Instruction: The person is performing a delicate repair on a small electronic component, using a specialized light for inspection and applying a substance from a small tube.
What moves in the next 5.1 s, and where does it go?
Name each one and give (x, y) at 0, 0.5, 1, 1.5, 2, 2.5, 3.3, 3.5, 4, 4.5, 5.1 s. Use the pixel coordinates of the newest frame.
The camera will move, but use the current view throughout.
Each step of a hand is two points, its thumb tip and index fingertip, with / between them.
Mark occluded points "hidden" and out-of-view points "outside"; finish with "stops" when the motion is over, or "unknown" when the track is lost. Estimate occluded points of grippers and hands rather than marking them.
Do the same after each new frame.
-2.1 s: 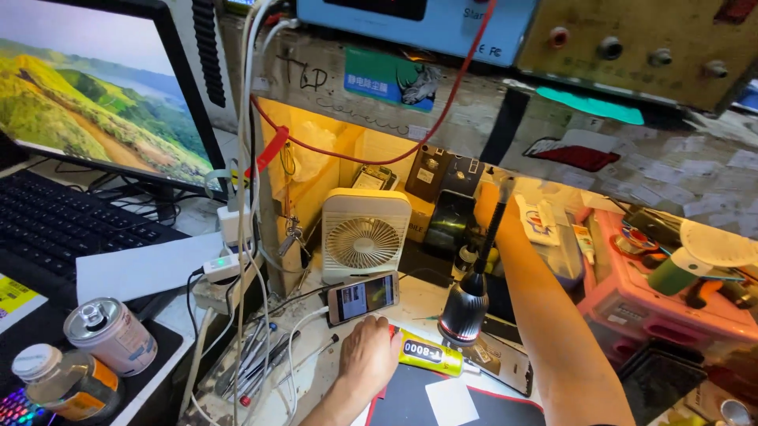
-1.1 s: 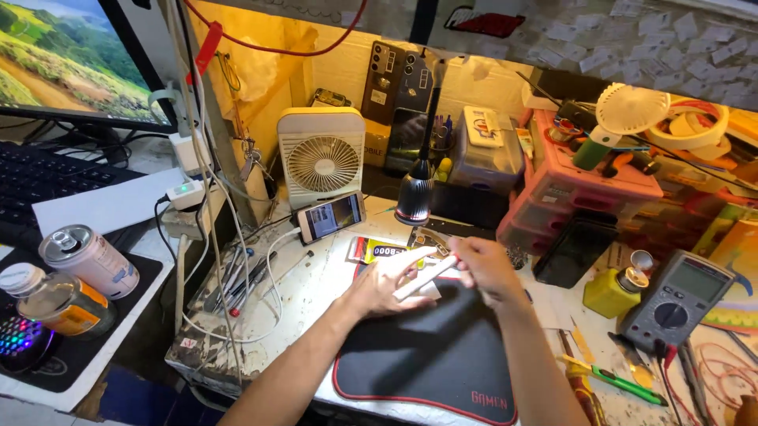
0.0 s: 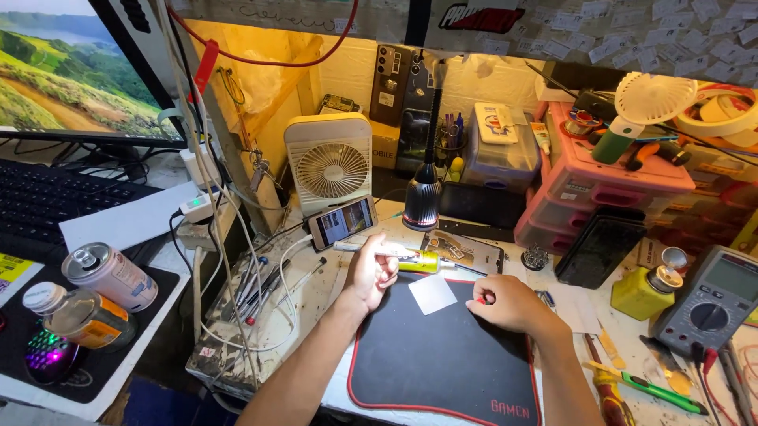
white marker pen: (373, 248) (365, 247) (362, 245) (368, 249) (363, 236) (357, 238) (354, 243) (351, 241) (351, 240) (312, 244) (360, 235)
small translucent white square sheet: (431, 293) (430, 292) (438, 296) (438, 265) (420, 243) (419, 242) (424, 235) stops
left hand: (383, 234)/(390, 253) (387, 234)/(389, 245) (379, 228)/(386, 234) (391, 239)/(397, 235) (391, 235)/(388, 223) (393, 226)/(390, 222) (392, 233)/(378, 221) (393, 232)/(380, 220) (391, 226)/(381, 216) (343, 220)/(346, 215) (413, 233)/(403, 235)
right hand: (475, 305)/(486, 307) (436, 298)/(449, 280) (443, 303)/(448, 280) (442, 274)/(438, 271) (454, 225)/(431, 227) (465, 240)/(434, 213) (474, 218)/(444, 213) (473, 216)/(439, 214) (469, 216)/(430, 214) stops

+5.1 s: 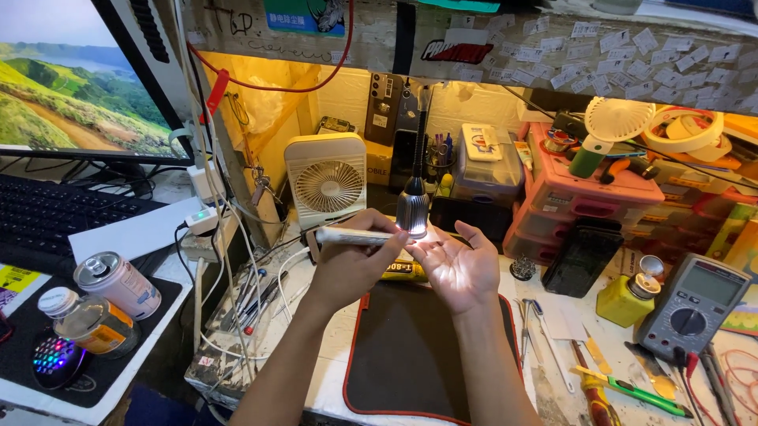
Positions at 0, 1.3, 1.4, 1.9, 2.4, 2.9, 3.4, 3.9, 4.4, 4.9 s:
white marker pen: (356, 237) (400, 207) (403, 206) (418, 213) (420, 218) (405, 220) (383, 218) (375, 212) (375, 218) (359, 170)
left hand: (405, 234)/(396, 237) (434, 213)/(417, 223) (435, 215)/(419, 224) (440, 222)/(423, 226) (439, 228)/(424, 231) (423, 231)/(407, 239) (399, 225)/(388, 237) (396, 217)/(383, 227) (399, 222)/(385, 231) (391, 181)/(370, 183)

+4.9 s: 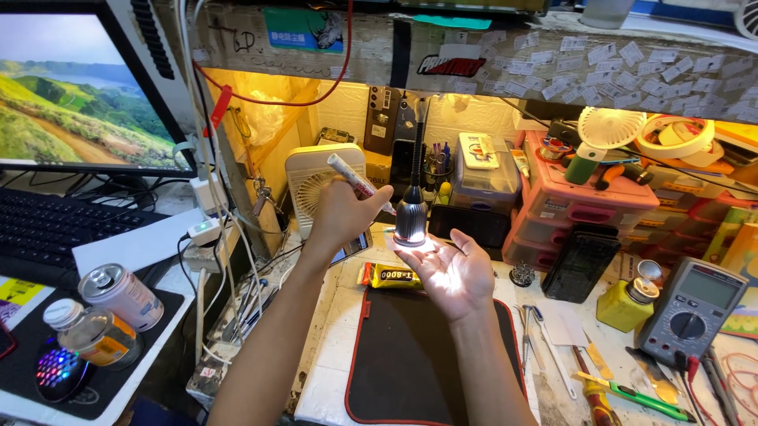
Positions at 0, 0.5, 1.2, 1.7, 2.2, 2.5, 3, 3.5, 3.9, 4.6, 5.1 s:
white marker pen: (358, 181) (387, 168) (390, 167) (398, 163) (406, 164) (412, 161) (424, 173) (409, 168) (392, 173) (373, 184) (328, 196)
small translucent white square sheet: (409, 244) (405, 242) (406, 242) (407, 243) (407, 244) (407, 245) (407, 245) (408, 245) (407, 244) (409, 243) (414, 285)
left hand: (389, 191)/(369, 194) (413, 185)/(397, 185) (408, 189)/(395, 187) (429, 188)/(414, 194) (434, 191)/(417, 197) (447, 194)/(425, 199) (449, 205)/(423, 207) (435, 198)/(409, 206) (411, 198)/(396, 206) (392, 193)/(382, 202) (358, 197)/(349, 214)
right hand: (451, 232)/(414, 230) (453, 230)/(415, 228) (454, 230)/(414, 226) (455, 230)/(415, 225) (456, 230)/(416, 227) (455, 230)/(416, 226) (455, 231)/(418, 227) (456, 230)/(416, 226) (456, 230)/(418, 228) (453, 230)/(417, 229) (436, 271)/(419, 268)

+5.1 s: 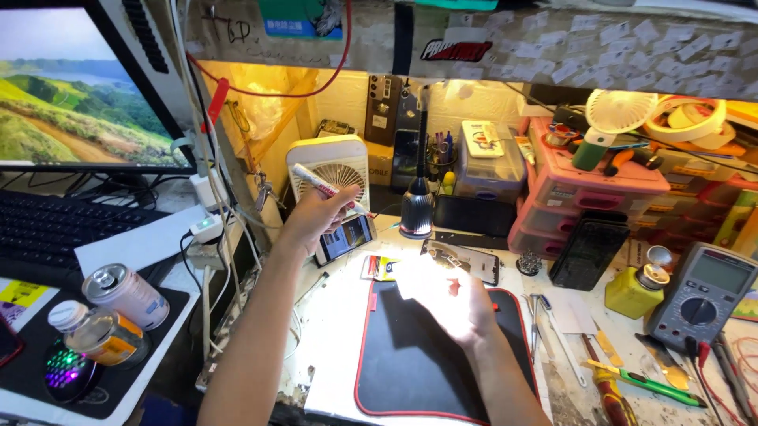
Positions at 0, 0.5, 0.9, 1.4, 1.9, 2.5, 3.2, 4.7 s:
white marker pen: (328, 189) (333, 263) (377, 270) (402, 263) (389, 265) (391, 265) (423, 245) (438, 151)
red marker cap: hidden (486, 305) (486, 305) (472, 295) (459, 286) (448, 270) (467, 238) (438, 135)
small translucent white square sheet: (417, 277) (429, 323) stops
yellow T-8000 glue tube: (386, 269) (386, 269) (386, 269) (386, 269) (386, 269) (386, 269) (386, 269) (406, 266)
left hand: (358, 189)/(350, 207) (363, 254)/(361, 276) (404, 276)/(404, 283) (421, 259)/(431, 264) (413, 264)/(417, 266) (418, 266)/(421, 268) (435, 282)/(435, 266) (418, 284)/(418, 286)
right hand: (439, 263)/(422, 260) (435, 290)/(416, 300) (468, 293)/(469, 291) (471, 294)/(472, 290) (463, 295)/(459, 288) (449, 278)/(443, 267) (464, 245)/(461, 242) (443, 280)/(453, 278)

